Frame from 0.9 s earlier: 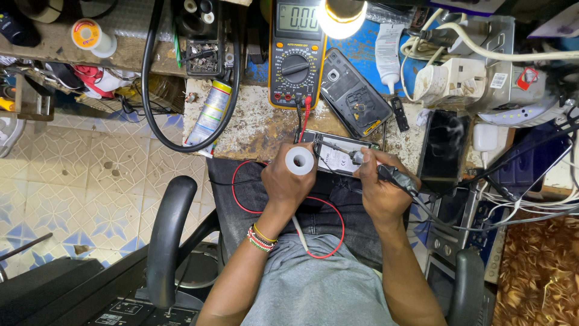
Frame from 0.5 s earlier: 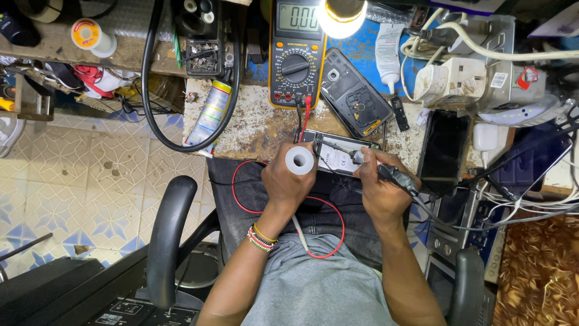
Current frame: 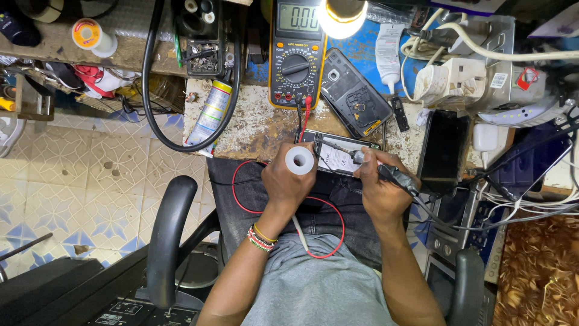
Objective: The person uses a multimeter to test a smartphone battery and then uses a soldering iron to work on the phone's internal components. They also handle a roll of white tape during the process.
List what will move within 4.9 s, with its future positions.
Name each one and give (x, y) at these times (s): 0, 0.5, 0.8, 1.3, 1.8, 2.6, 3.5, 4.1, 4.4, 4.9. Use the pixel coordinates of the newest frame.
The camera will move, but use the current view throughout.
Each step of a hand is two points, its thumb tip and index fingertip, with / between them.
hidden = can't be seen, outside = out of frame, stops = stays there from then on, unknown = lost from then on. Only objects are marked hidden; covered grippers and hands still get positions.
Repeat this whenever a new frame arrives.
white tape roll: (299, 161) (287, 160) (249, 141) stops
soldering iron: (373, 165) (391, 171) (400, 171) (401, 177) (410, 178) (407, 177) (343, 154) (384, 172) (401, 177) (378, 172)
left hand: (310, 149)/(304, 153) (304, 146)/(299, 149) (266, 135)/(241, 125) (321, 156)/(304, 153) (327, 151)/(318, 152) (321, 154)/(319, 151) (319, 164)/(315, 158) (314, 157)/(308, 158) (312, 153)/(306, 155) (311, 149)/(306, 152)
right hand: (369, 153)/(363, 149) (389, 161)/(384, 153) (401, 164)/(394, 154) (405, 170)/(399, 160) (415, 171)/(407, 160) (409, 171)/(401, 160) (334, 156)/(327, 151) (374, 173)/(377, 147) (399, 175)/(393, 160) (377, 163)/(370, 155)

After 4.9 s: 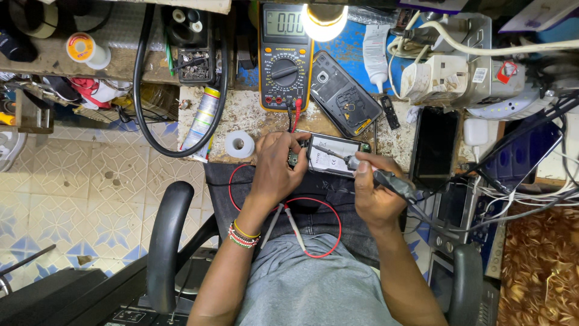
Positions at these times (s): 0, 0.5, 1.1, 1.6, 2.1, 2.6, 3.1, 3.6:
soldering iron: (367, 169) (367, 168) (365, 166) (358, 163) (356, 164) (361, 166) (365, 168) (368, 171)
right hand: (366, 161)/(359, 153) (367, 160)/(359, 153) (364, 157)/(356, 149) (355, 153)/(348, 146) (352, 155)/(345, 147) (357, 158)/(349, 148) (362, 163)/(355, 153) (366, 167)/(359, 156)

